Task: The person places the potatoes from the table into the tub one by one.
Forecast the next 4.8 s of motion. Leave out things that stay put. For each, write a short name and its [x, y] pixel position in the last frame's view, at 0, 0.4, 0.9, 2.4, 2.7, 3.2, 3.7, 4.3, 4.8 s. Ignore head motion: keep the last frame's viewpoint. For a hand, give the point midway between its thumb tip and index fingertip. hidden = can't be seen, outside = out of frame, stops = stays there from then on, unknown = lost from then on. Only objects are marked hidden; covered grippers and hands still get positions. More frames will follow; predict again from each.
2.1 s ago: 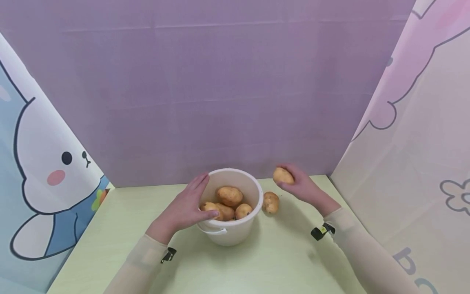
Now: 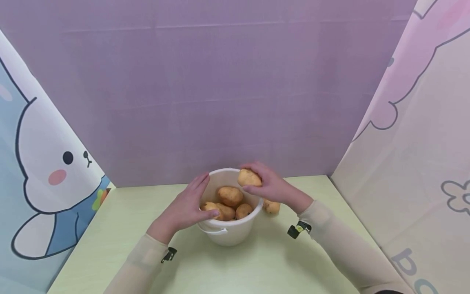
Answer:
oval yellow-brown potato: [250, 179] [242, 183] [237, 186] [230, 216] stops
right hand: [239, 179] [232, 183] [226, 187] [242, 180] [254, 178] [268, 183] [269, 191] [266, 193] [265, 194]

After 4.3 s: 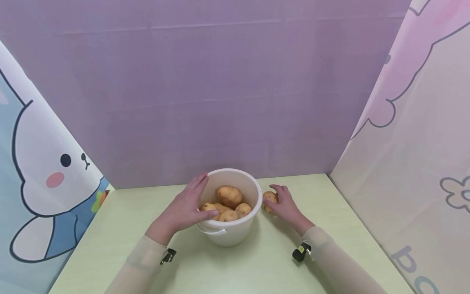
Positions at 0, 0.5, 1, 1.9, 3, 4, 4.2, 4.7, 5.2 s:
spotted yellow-brown potato: [270, 202] [269, 200] [269, 199] [269, 199] [272, 191] [273, 182] [273, 181] [273, 177] [269, 173]
right hand: [265, 193] [264, 194] [262, 196] [262, 198] [265, 190] [267, 182] [266, 181] [265, 175] [260, 172]

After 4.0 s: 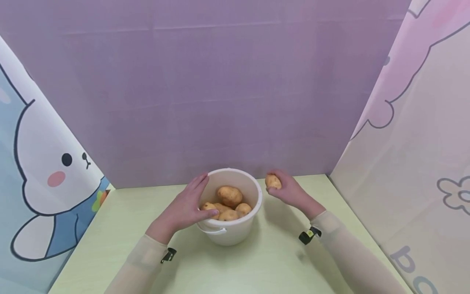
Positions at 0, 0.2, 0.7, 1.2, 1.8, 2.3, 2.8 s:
spotted yellow-brown potato: [273, 182] [273, 180] [272, 176] [269, 173] [258, 172] [250, 174] [244, 179]
right hand: [266, 182] [266, 181] [265, 176] [260, 172] [250, 171] [241, 174] [234, 179]

